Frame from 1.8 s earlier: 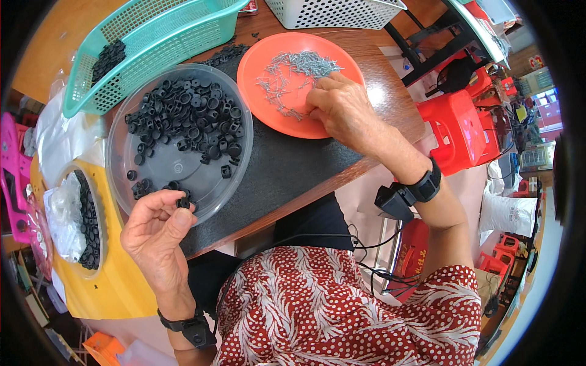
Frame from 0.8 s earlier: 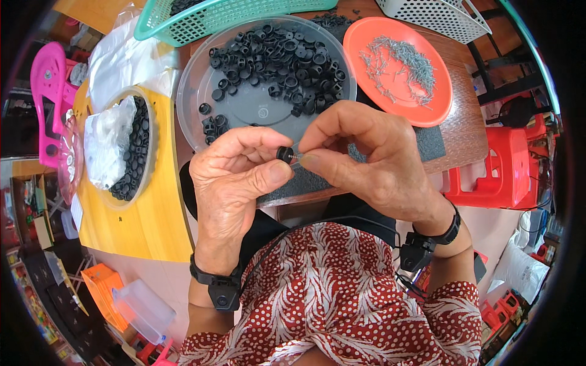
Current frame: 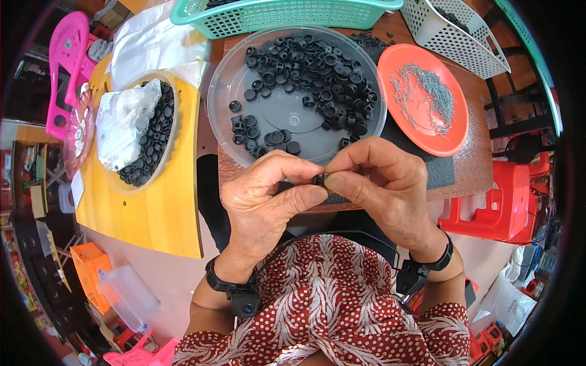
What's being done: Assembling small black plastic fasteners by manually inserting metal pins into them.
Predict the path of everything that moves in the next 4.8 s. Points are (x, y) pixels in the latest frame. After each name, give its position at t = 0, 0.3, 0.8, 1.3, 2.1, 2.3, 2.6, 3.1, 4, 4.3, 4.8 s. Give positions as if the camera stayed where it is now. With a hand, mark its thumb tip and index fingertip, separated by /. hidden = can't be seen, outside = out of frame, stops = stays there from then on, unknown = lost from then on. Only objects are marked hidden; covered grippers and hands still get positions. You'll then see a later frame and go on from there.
small black plastic plunger: (319, 180) (258, 162) (244, 157) (252, 163) (272, 158) (268, 159) (272, 158) (280, 160) (300, 163) stops
small metal spring pin: (325, 177) (267, 160) (253, 154) (260, 160) (282, 155) (279, 157) (282, 156) (291, 158) (309, 160) (309, 160) hidden
black plastic fastener housing: hidden hidden hidden hidden (294, 152) (297, 152) (299, 157) (316, 156) stops
left hand: (324, 193)/(313, 171) (260, 170)/(250, 152) (244, 166)/(236, 149) (252, 169)/(243, 155) (281, 168)/(262, 149) (276, 171)/(260, 151) (276, 170)/(261, 147) (287, 170)/(273, 146) (308, 174)/(291, 151) (308, 172)/(293, 152) (311, 171)/(298, 153)
right hand: (337, 178)/(335, 171) (331, 138)/(332, 123) (343, 103)/(331, 95) (308, 123)/(313, 116) (299, 158)/(304, 148) (298, 164)/(299, 141) (302, 170)/(304, 147) (319, 170)/(319, 142) (329, 161)/(318, 145) stops

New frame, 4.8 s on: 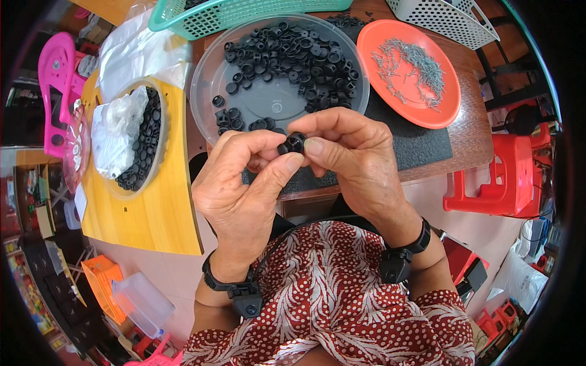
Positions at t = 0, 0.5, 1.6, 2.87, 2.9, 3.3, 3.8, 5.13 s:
small black plastic plunger: (284, 148) (285, 149) (287, 144) (293, 146) (294, 144) (293, 144) (298, 148) hidden
left hand: (293, 156)/(277, 139) (295, 157)/(279, 141) (290, 156)/(278, 131) (303, 155)/(285, 135) (304, 156)/(285, 135) (308, 156)/(280, 141) (317, 166)/(281, 145) (234, 97)/(235, 84)
right hand: (308, 144)/(298, 129) (305, 143)/(295, 130) (309, 143)/(302, 133) (311, 143)/(308, 137) (311, 142)/(309, 137) (308, 144)/(303, 134) (315, 148)/(305, 135) (420, 36)/(414, 25)

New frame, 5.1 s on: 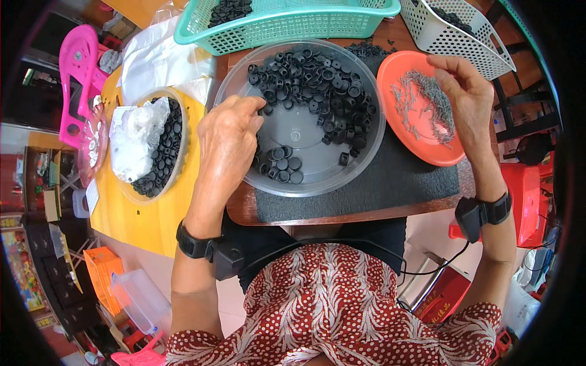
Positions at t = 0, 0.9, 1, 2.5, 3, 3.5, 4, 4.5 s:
small black plastic plunger: hidden hidden hidden (309, 167) (314, 172) (319, 180) (311, 196) (241, 175)
small metal spring pin: hidden hidden hidden hidden (324, 174) (325, 178) (285, 175) (249, 172)
left hand: (257, 120)/(259, 107) (263, 124)/(263, 110) (261, 125)/(262, 110) (298, 168)/(309, 151) (306, 176)/(310, 154) (320, 190)/(315, 164) (315, 206)/(308, 185) (233, 181)/(236, 164)
right hand: (440, 71)/(435, 59) (424, 130)/(421, 124) (423, 132)/(419, 126) (427, 133)/(431, 131) (340, 183)/(340, 171) (341, 181)/(342, 174) (327, 194)/(327, 185) (317, 141)/(314, 131)

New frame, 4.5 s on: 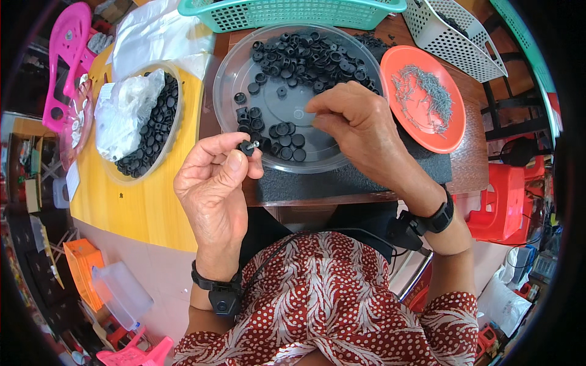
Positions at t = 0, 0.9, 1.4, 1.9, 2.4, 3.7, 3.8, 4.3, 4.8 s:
small black plastic plunger: (245, 147) (273, 145) (280, 149) (280, 149) (286, 150) (305, 149) stops
small metal spring pin: (254, 145) (281, 144) (290, 149) (288, 148) (294, 150) (315, 146) (314, 146) hidden hidden
black plastic fastener housing: hidden (290, 135) (297, 143) (299, 147) (305, 149) (315, 146) stops
left hand: (238, 153)/(240, 137) (272, 149)/(264, 132) (280, 155)/(272, 137) (274, 156)/(269, 137) (279, 154)/(277, 136) (307, 155)/(297, 139) (308, 155)/(298, 139) (310, 160)/(297, 141) (315, 167)/(297, 140)
right hand: (321, 120)/(319, 110) (300, 147)/(296, 128) (309, 158)/(311, 137) (310, 162)/(308, 135) (311, 164)/(309, 135) (324, 153)/(316, 134) (326, 153)/(315, 132) (319, 155)/(312, 133) (324, 154)/(319, 138)

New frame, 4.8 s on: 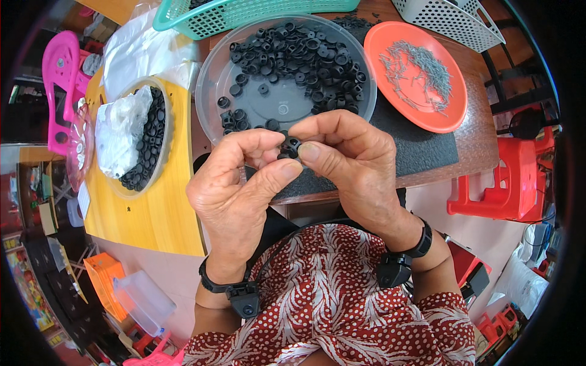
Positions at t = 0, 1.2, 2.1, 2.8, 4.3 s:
small black plastic plunger: (287, 148) (285, 146) (289, 150) (299, 158) hidden
black plastic fastener housing: (293, 145) (291, 146) (294, 147) (303, 153) hidden
left hand: (296, 164)/(275, 139) (300, 165)/(278, 135) (301, 167)/(286, 132) (311, 173)/(289, 145) (263, 165)/(247, 145)
right hand: (306, 149)/(299, 133) (306, 148)/(298, 133) (308, 149)/(305, 139) (317, 154)/(314, 142) (413, 52)/(412, 54)

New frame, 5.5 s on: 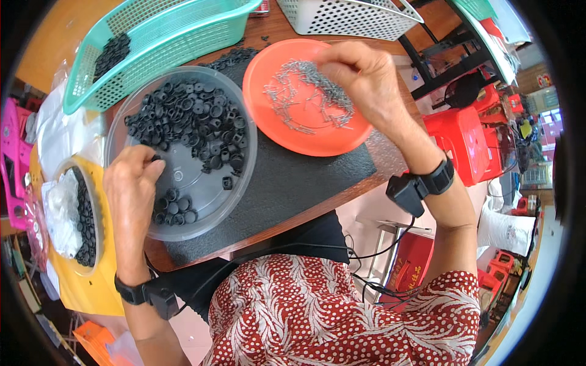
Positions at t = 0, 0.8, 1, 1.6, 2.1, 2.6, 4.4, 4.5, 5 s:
small black plastic plunger: hidden (172, 203) (176, 205) (183, 208) (184, 216) (183, 229) (125, 246) (129, 240) (132, 240)
small metal spring pin: hidden hidden hidden hidden (213, 209) (199, 220) (137, 234) (142, 229) (146, 229)
black plastic fastener housing: hidden hidden hidden hidden hidden hidden (183, 205) (186, 201) (174, 192)
left hand: (156, 167)/(149, 160) (174, 214)/(165, 190) (180, 216)/(166, 191) (190, 219)/(173, 196) (199, 224)/(185, 194) (198, 233)/(183, 208) (127, 245)/(126, 229) (132, 240)/(129, 226) (138, 241)/(135, 224)
right hand: (332, 60)/(325, 54) (324, 123)/(323, 119) (321, 124)/(325, 120) (326, 116)/(327, 111) (236, 211)/(227, 201) (222, 219)/(212, 213) (195, 197)/(185, 189) (195, 200)/(188, 192) (189, 192)/(181, 185)

